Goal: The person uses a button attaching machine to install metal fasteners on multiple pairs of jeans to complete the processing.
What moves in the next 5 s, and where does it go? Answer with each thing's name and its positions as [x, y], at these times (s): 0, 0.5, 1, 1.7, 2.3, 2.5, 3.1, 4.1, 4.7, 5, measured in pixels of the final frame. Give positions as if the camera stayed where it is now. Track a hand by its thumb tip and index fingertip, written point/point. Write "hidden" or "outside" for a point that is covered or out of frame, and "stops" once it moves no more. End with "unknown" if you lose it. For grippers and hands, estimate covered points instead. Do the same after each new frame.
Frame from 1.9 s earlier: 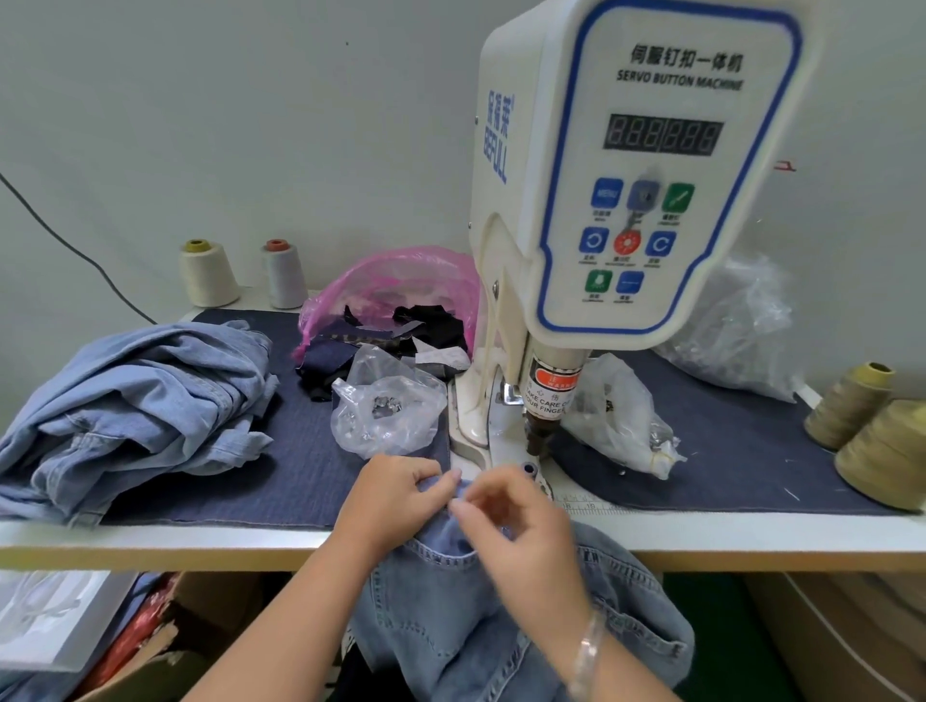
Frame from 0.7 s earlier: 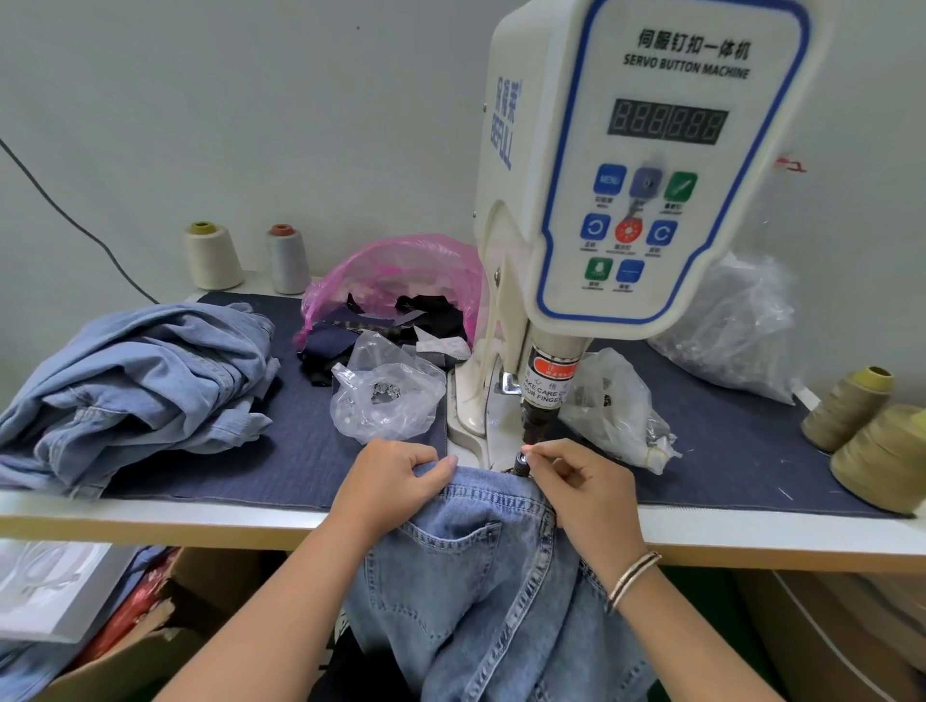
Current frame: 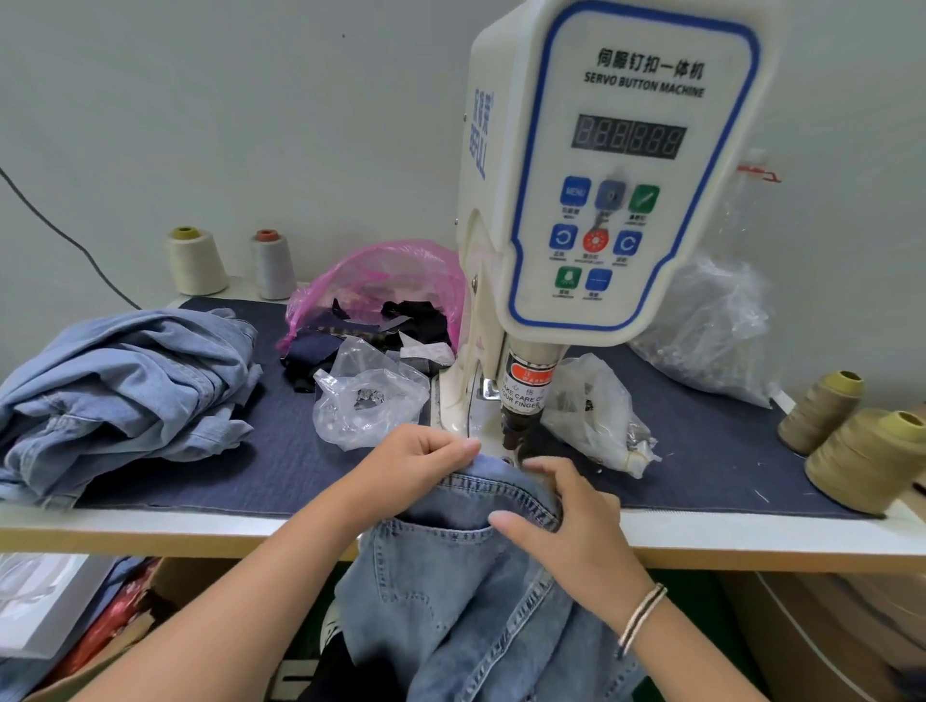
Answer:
light blue denim jeans: [477, 586] [513, 580] [513, 559] [510, 568] [510, 569] [511, 567] [493, 578] [463, 597] stops
left hand: [481, 442]/[439, 480] [461, 545]/[448, 520] [489, 449]/[494, 445] [480, 455]/[480, 439] [475, 454]/[463, 446] [476, 456]/[461, 447] [466, 454]/[489, 447] [397, 463]/[365, 473] [391, 466]/[361, 482] [391, 466]/[361, 485]
right hand: [488, 520]/[517, 471] [555, 462]/[529, 465] [572, 426]/[550, 435] [581, 433]/[556, 436] [582, 432]/[558, 434] [580, 431]/[558, 434] [547, 487]/[511, 485] [599, 403]/[587, 415] [575, 421]/[583, 400] [589, 402]/[585, 401]

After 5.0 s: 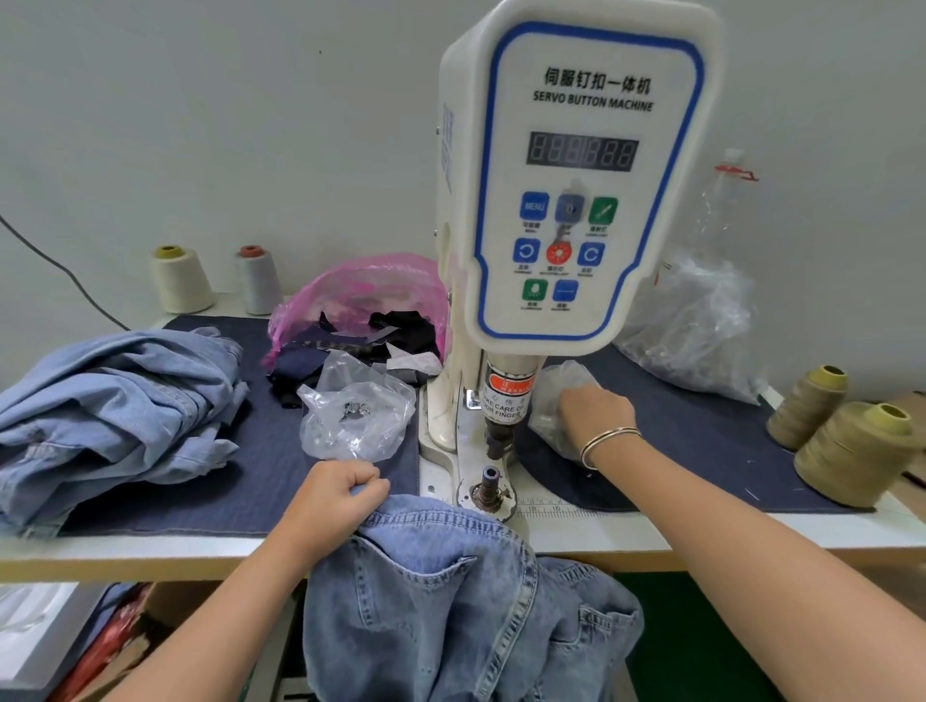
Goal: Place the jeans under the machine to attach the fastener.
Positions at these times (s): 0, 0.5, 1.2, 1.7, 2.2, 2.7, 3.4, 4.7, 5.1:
light blue denim jeans: [456, 608] [458, 614] [454, 614] [437, 624] [393, 608] [390, 606] [397, 602] [417, 618] [442, 613]
right hand: [576, 407]/[573, 406] [573, 412]/[571, 416] [497, 465]/[483, 471] [414, 496]/[395, 487] [362, 406]/[353, 414] [355, 403]/[355, 409] [364, 399]/[361, 403] [378, 429]/[371, 423] [488, 499]/[490, 493]

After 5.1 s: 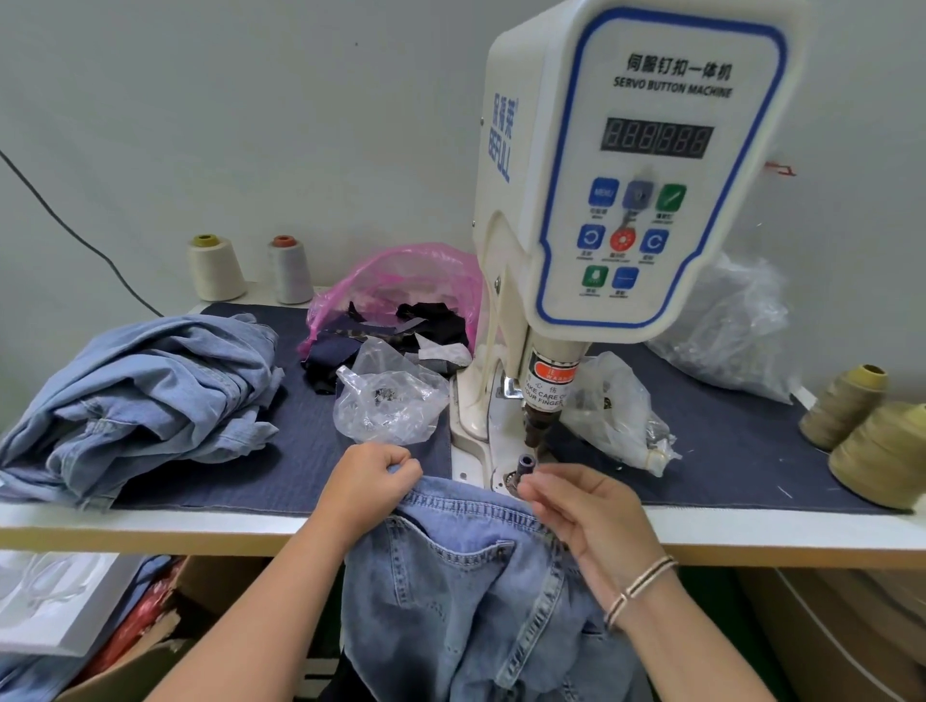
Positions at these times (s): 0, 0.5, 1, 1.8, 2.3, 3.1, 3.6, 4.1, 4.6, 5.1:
light blue denim jeans: [477, 596] [484, 599] [469, 602] [531, 597] [523, 577] [520, 579] [516, 591] [472, 624] [471, 611] [468, 598]
small metal rivet tack: [522, 476] [525, 453] [528, 461] [528, 461] hidden hidden hidden hidden hidden hidden
left hand: [411, 468]/[382, 487] [413, 466]/[388, 489] [407, 463]/[382, 483] [507, 508]/[487, 516] [503, 486]/[501, 483] [505, 491]/[501, 485] [502, 470]/[474, 493] [449, 455]/[466, 457] [460, 457]/[446, 493] [447, 464]/[446, 484]
right hand: [528, 486]/[531, 480] [526, 458]/[524, 461] [491, 527]/[483, 509] [541, 466]/[542, 493] [544, 455]/[547, 482] [549, 457]/[558, 482] [540, 482]/[563, 520] [407, 413]/[390, 410] [409, 401]/[393, 399] [394, 404]/[383, 398]

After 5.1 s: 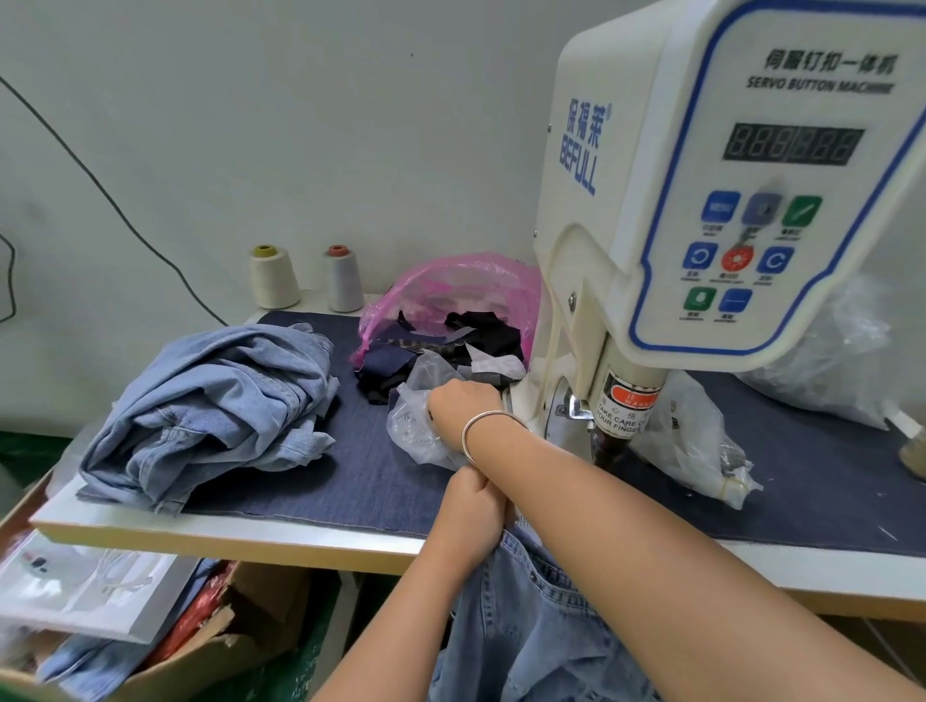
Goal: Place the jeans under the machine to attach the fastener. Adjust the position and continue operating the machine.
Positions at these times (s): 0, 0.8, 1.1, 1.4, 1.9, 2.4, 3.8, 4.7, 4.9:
light blue denim jeans: [528, 630] [536, 641] [535, 640] [535, 640] [531, 642] [559, 649] [566, 656] [575, 662] [575, 661]
small metal rivet tack: hidden hidden hidden hidden hidden [582, 509] [592, 486] stops
left hand: [503, 483]/[504, 505] [519, 490]/[505, 516] [524, 491]/[499, 519] [523, 491]/[500, 520] [526, 499]/[507, 518] [523, 472]/[502, 515] stops
right hand: [446, 417]/[434, 410] [449, 435]/[453, 451] [436, 436]/[419, 441] [437, 433]/[430, 445] [447, 401]/[439, 405] [587, 520]/[578, 505] [669, 421]/[654, 417] [659, 428]/[662, 430] [668, 422]/[670, 437]

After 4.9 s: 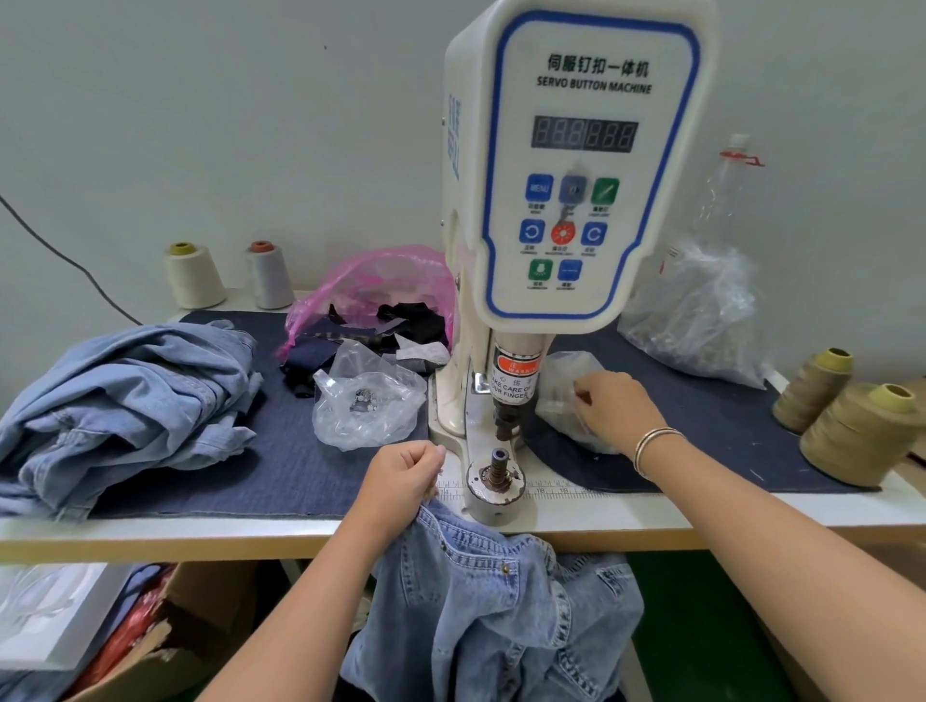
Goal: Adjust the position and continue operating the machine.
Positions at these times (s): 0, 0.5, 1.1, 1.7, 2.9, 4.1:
light blue denim jeans: [489, 615] [487, 615] [485, 616] [487, 612] [371, 515] [459, 572]
left hand: [439, 444]/[421, 489] [438, 445]/[419, 490] [440, 445]/[423, 490] [435, 442]/[425, 486] [154, 176]/[165, 209] [480, 473]/[465, 495]
right hand: [578, 395]/[581, 408] [509, 433]/[508, 448] [509, 443]/[496, 449] [541, 497]/[519, 500] [433, 583]/[433, 546] [518, 445]/[517, 466]

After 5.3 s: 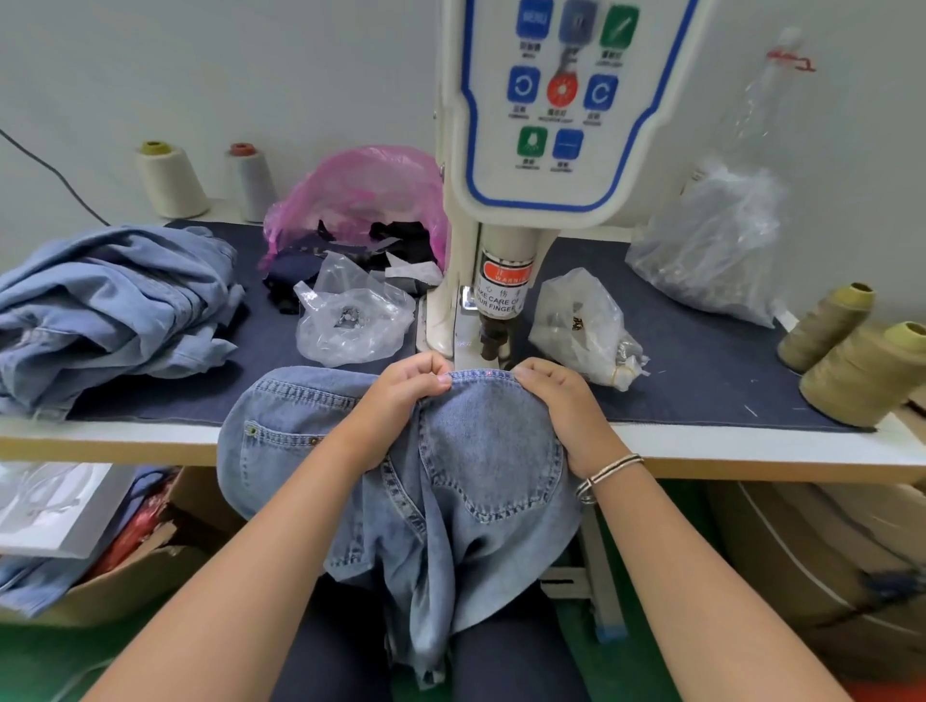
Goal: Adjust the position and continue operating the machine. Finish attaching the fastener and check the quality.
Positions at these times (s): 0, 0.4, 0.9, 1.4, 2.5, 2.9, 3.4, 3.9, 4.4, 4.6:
light blue denim jeans: [427, 492] [422, 490] [423, 484] [426, 484] [443, 468] [450, 429] [426, 452] [461, 449] [525, 505] [528, 507]
left hand: [449, 381]/[445, 391] [453, 378]/[451, 389] [455, 379]/[452, 392] [453, 378]/[449, 390] [438, 292]/[445, 308] [520, 470]/[476, 365] [385, 395]/[410, 387] [330, 404]/[341, 409] [421, 442]/[437, 405] [456, 466]/[509, 438]
right hand: [509, 367]/[509, 394] [512, 367]/[511, 391] [513, 368]/[511, 391] [514, 368]/[508, 388] [524, 426]/[517, 394] [530, 332]/[547, 311] [500, 405]/[480, 355] [649, 351]/[579, 324] [645, 346]/[588, 342] [629, 352]/[581, 353]

